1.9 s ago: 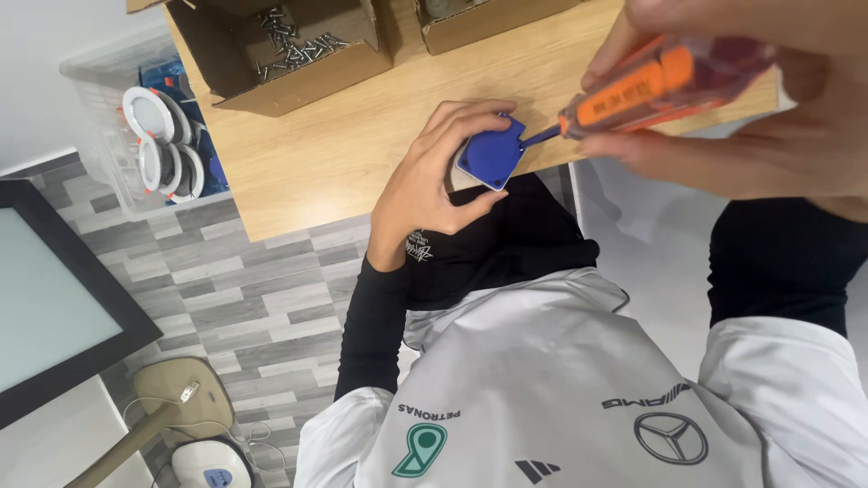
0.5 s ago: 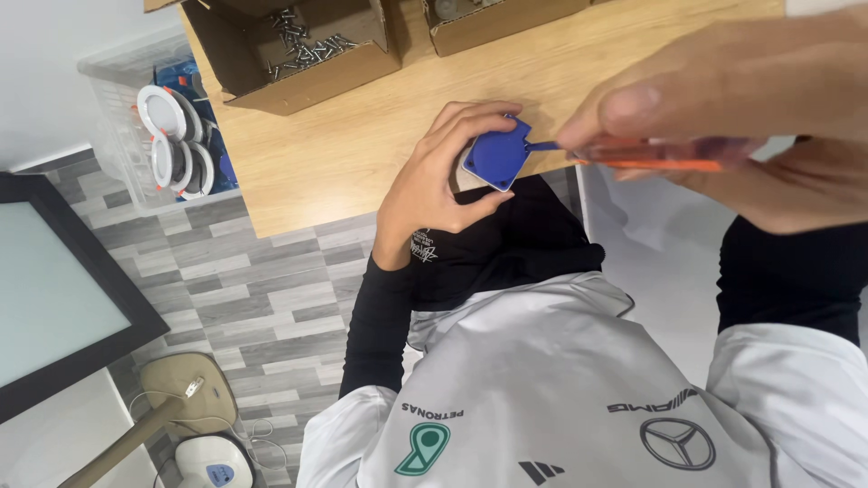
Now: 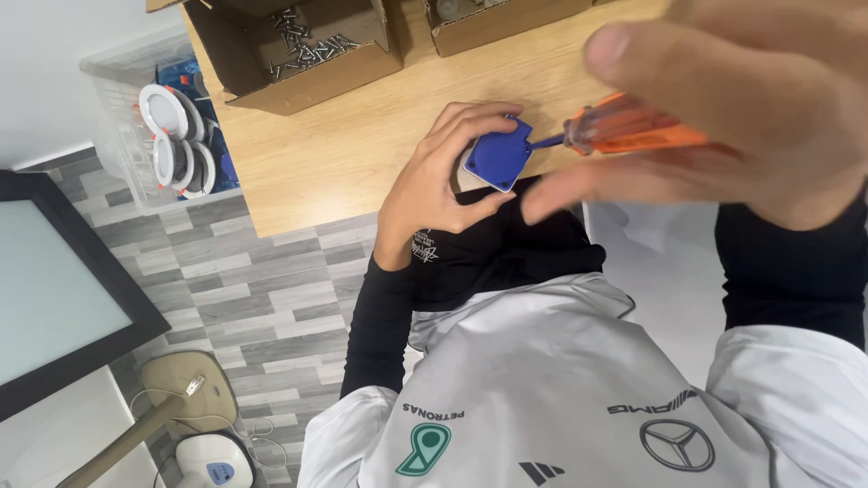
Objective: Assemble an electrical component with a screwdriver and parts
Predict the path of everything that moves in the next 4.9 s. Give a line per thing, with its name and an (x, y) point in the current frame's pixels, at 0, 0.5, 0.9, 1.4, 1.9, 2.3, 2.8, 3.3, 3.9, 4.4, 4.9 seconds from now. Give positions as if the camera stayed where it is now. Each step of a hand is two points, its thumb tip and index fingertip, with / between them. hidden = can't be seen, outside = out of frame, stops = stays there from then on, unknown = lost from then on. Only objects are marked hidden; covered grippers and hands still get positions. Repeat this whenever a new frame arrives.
orange-handled screwdriver: (610, 129) (639, 119) (668, 105) outside outside outside outside (622, 47) (652, 62) (654, 65) (676, 65)
blue-capped electrical socket: (498, 155) (497, 158) (497, 152) (512, 142) (516, 137) (510, 136) (497, 144) stops
small silver screw: hidden hidden hidden hidden hidden (255, 13) (323, 12) (368, 72) (396, 102) (411, 110) (435, 127)
left hand: (519, 191)/(516, 129) (519, 196)/(512, 126) (519, 190)/(505, 124) (529, 182)/(512, 109) (528, 171)/(513, 111) (530, 180)/(510, 105) (448, 162)/(423, 128) (387, 102)/(354, 66) (399, 111)/(385, 100) (414, 121)/(401, 113) (435, 137)/(421, 135)
right hand: (541, 199)/(615, 71) (596, 165)/(619, 115) (686, 113)/(660, 108) outside outside outside outside (733, 50)/outside (782, 47)/outside (789, 40)/(782, 11) (809, 34)/(786, 7)

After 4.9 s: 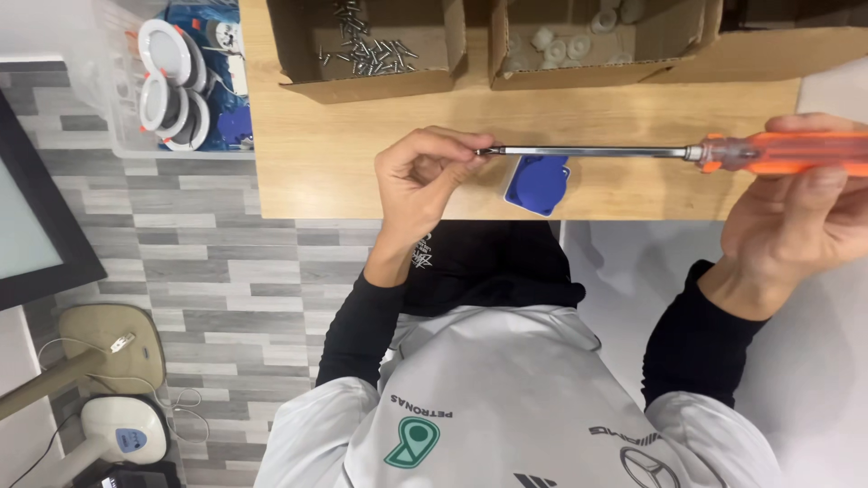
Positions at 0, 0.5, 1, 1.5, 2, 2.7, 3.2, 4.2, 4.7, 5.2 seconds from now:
orange-handled screwdriver: (712, 153) (728, 162) (766, 223) (720, 215) (714, 211) (704, 222) (702, 233) (706, 238) (701, 234) (705, 246)
small silver screw: (483, 152) (505, 171) (559, 209) (558, 201) (560, 200) (561, 198) (559, 201) (565, 199) stops
left hand: (480, 161)/(469, 157) (498, 181)/(491, 177) (525, 220)/(560, 180) (543, 209)/(558, 170) (529, 216)/(554, 174) stops
right hand: (833, 162)/(815, 132) (857, 173)/(830, 128) (865, 215)/(824, 193) (857, 241)/(826, 161) (703, 234)/(747, 180) (708, 253)/(701, 201) (662, 263)/(708, 182) (760, 247)/(678, 193) (632, 274)/(673, 220) (661, 282)/(694, 236)

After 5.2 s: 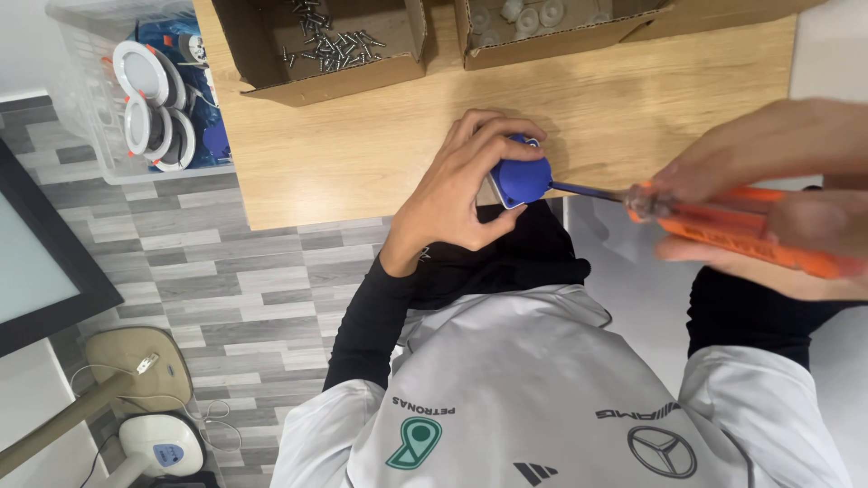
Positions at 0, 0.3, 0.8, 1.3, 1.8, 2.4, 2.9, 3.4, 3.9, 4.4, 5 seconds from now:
orange-handled screwdriver: (698, 217) (699, 205) (687, 221) (695, 208) (693, 187) (687, 193) (708, 169) (683, 44) outside outside (659, 50)
blue-capped electrical socket: (521, 174) (521, 173) (522, 174) (522, 174) (524, 169) (524, 165) (528, 163) (533, 158) (530, 153) (531, 154) (513, 167)
small silver screw: (533, 142) (532, 141) (533, 142) (532, 142) (533, 137) (533, 132) (533, 129) hidden hidden hidden (511, 136)
small silver screw: (551, 184) (551, 184) (552, 183) (550, 183) (553, 176) (555, 171) (563, 166) hidden hidden hidden hidden
small silver screw: hidden hidden hidden hidden hidden hidden hidden hidden hidden outside (401, 45)
left hand: (522, 204)/(539, 158) (523, 203)/(539, 159) (525, 203)/(540, 157) (523, 202)/(538, 158) (530, 198)/(540, 154) (537, 196)/(539, 147) (539, 198)/(539, 144) (548, 199)/(539, 131) (556, 199)/(540, 130) (555, 200)/(541, 129) (418, 171)/(409, 144)
right hand: (656, 259)/(685, 208) (625, 239)/(729, 216) (675, 250)/(643, 206) (707, 239)/(687, 195) (653, 226)/(705, 183) (674, 231)/(661, 161) (676, 196)/(709, 146) (770, 42)/(713, 34) outside outside (790, 67)/(764, 17)

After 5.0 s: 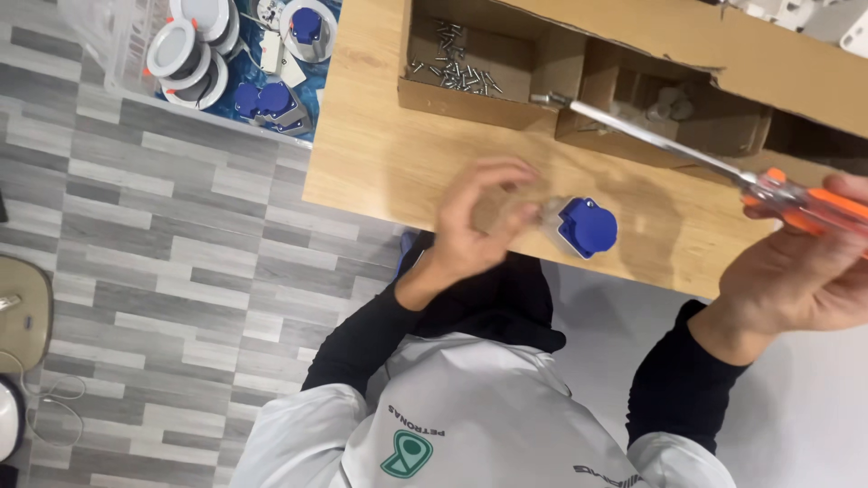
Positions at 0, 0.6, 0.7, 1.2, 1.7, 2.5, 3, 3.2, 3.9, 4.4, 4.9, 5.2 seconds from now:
orange-handled screwdriver: (753, 186) (735, 243) (733, 244) (743, 251) (754, 284) (753, 280) (741, 269) (741, 277) (736, 281) (746, 285) stops
small silver screw: (538, 99) (543, 176) (542, 178) (545, 194) (579, 258) (616, 253) (600, 250) (604, 251) (601, 251) (615, 252) stops
left hand: (533, 204)/(530, 179) (537, 183)/(544, 172) (538, 184)/(542, 174) (540, 196)/(548, 189) (580, 264)/(614, 230) (589, 272)/(607, 228) (575, 270)/(606, 218) stops
right hand: (859, 232)/(830, 193) (836, 282)/(807, 243) (837, 288)/(804, 250) (851, 301)/(804, 247) outside/(846, 241) (847, 324)/(801, 245) (706, 248)/(761, 274) (700, 311)/(791, 263) (695, 251)/(763, 299) (761, 292)/(733, 266) (768, 325)/(777, 219) (743, 306)/(758, 261)

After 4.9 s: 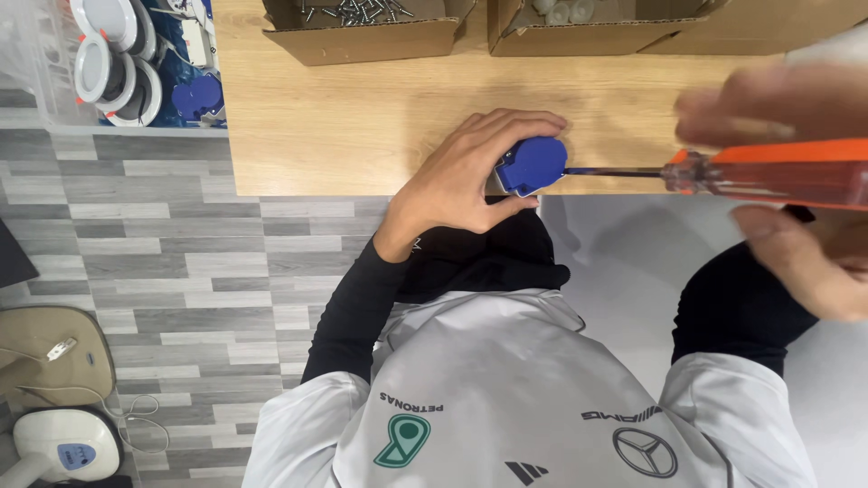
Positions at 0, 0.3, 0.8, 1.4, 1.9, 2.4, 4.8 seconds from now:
orange-handled screwdriver: (716, 174) (719, 173) (720, 188) (724, 176) (711, 202) (716, 170) (703, 183)
right hand: (751, 218)/(743, 84) (722, 201)/(731, 143) (755, 210)/(712, 122) (629, 157)/(781, 206) (704, 223)/(676, 178) (659, 158)/(727, 173) (697, 177)/(675, 197)

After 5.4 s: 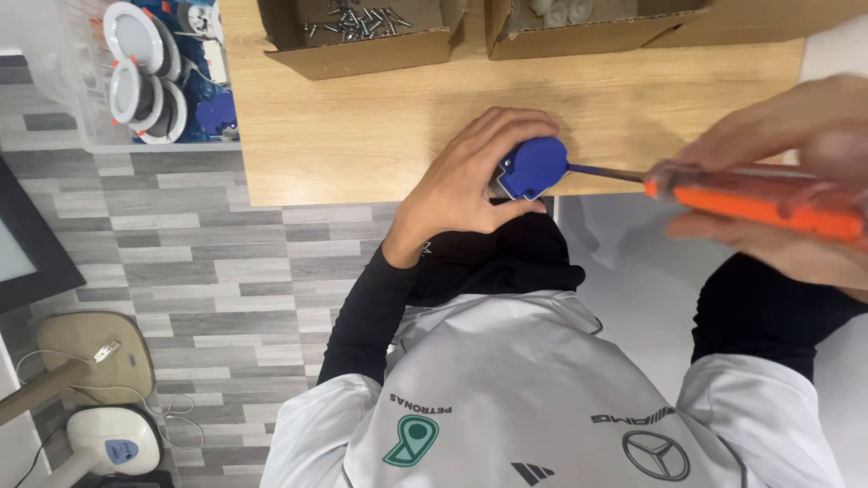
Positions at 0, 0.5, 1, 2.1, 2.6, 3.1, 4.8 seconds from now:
orange-handled screwdriver: (705, 190) (668, 105) outside outside (625, 27) (668, 41) (772, 180)
small silver screw: hidden hidden hidden outside outside (417, 7) (549, 189)
left hand: (554, 212)/(554, 134) (553, 210)/(555, 132) (561, 205)/(554, 127) (562, 218)/(551, 128) (523, 180)/(498, 119) (445, 37)/outside (554, 235)/(573, 148)

